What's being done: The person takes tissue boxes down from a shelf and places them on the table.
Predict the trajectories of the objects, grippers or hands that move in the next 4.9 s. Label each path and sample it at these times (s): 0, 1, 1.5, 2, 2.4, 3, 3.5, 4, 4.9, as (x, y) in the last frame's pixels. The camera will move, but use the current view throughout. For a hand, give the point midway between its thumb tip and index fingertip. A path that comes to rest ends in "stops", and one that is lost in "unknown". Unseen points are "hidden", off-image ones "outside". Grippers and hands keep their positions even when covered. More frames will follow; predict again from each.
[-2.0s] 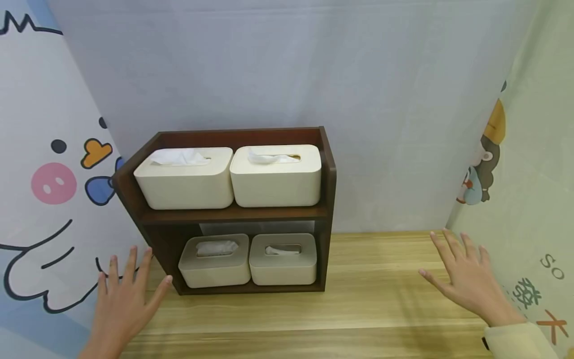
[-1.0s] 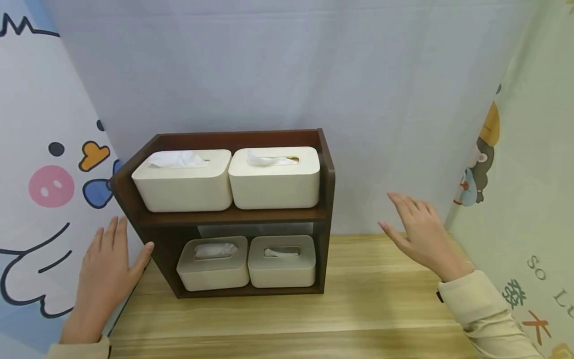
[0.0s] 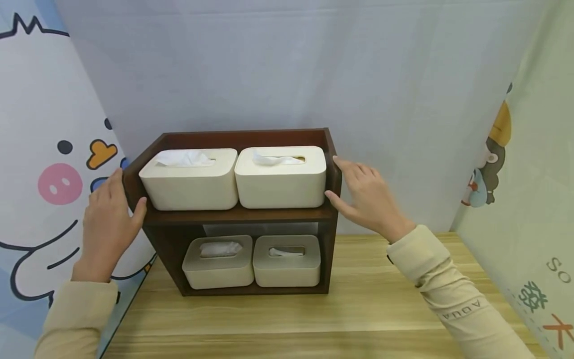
dark brown wooden shelf: (245, 215) (245, 215) (245, 215) (251, 216) (261, 216) (275, 215) (283, 214) stops
left hand: (138, 183) (137, 182) (137, 182) (143, 182) (156, 183) (175, 181) (185, 181) (185, 181) (189, 163)
right hand: (325, 176) (325, 172) (326, 172) (333, 173) (344, 173) (362, 172) (369, 171) (369, 172) (349, 158)

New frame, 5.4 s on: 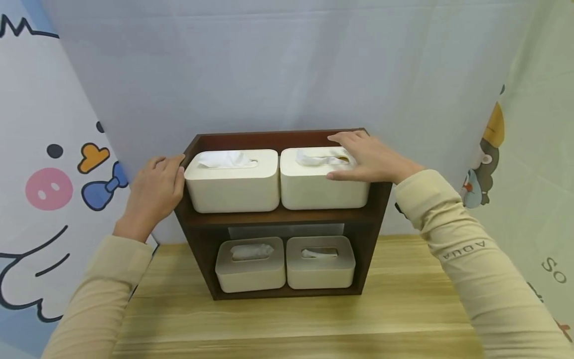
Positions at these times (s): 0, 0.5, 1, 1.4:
right hand: (322, 158) (313, 163) (311, 168) (311, 169)

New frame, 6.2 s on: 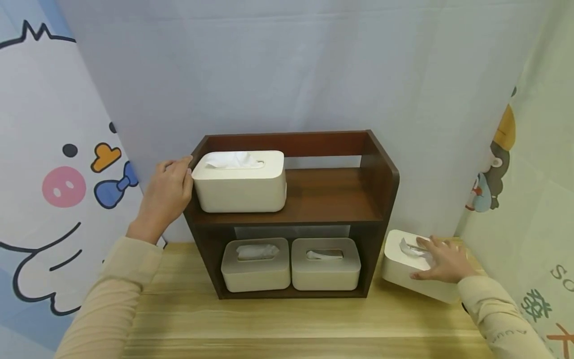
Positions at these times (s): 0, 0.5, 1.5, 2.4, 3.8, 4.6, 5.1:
cream tissue box: (425, 265) (418, 276) (415, 275) (415, 263) stops
right hand: (403, 252) (398, 262) (398, 266) (398, 257) (405, 161) (359, 142) (312, 157)

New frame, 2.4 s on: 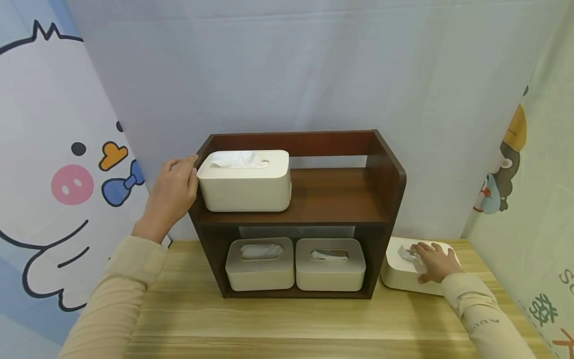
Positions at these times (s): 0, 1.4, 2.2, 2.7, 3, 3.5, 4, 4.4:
right hand: (404, 259) (412, 161) (365, 142) (317, 157) (289, 166) (265, 169) (251, 171) (245, 173)

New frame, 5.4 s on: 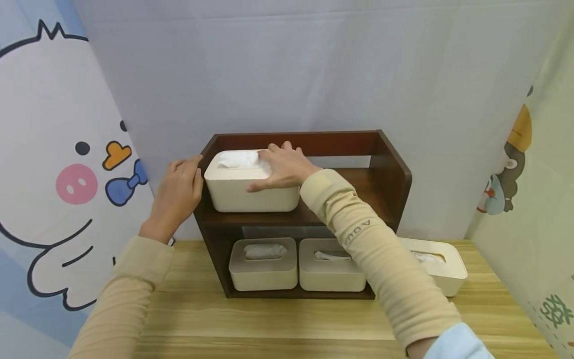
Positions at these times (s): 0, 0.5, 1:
cream tissue box: (252, 181) (267, 170) (291, 156)
right hand: (251, 174) (267, 163) (289, 148)

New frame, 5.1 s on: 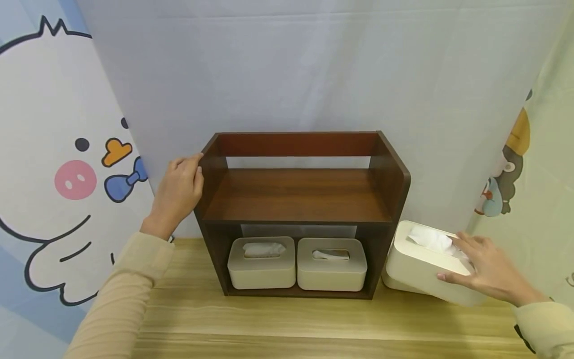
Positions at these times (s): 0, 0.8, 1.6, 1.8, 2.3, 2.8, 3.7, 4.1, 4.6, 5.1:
cream tissue box: (438, 262) (431, 291) (427, 308) (427, 309) (426, 308) (427, 306) (430, 299) stops
right hand: (432, 252) (424, 277) (417, 294) (416, 295) (416, 297) (417, 295) (421, 290) (424, 291) (421, 284) (404, 272)

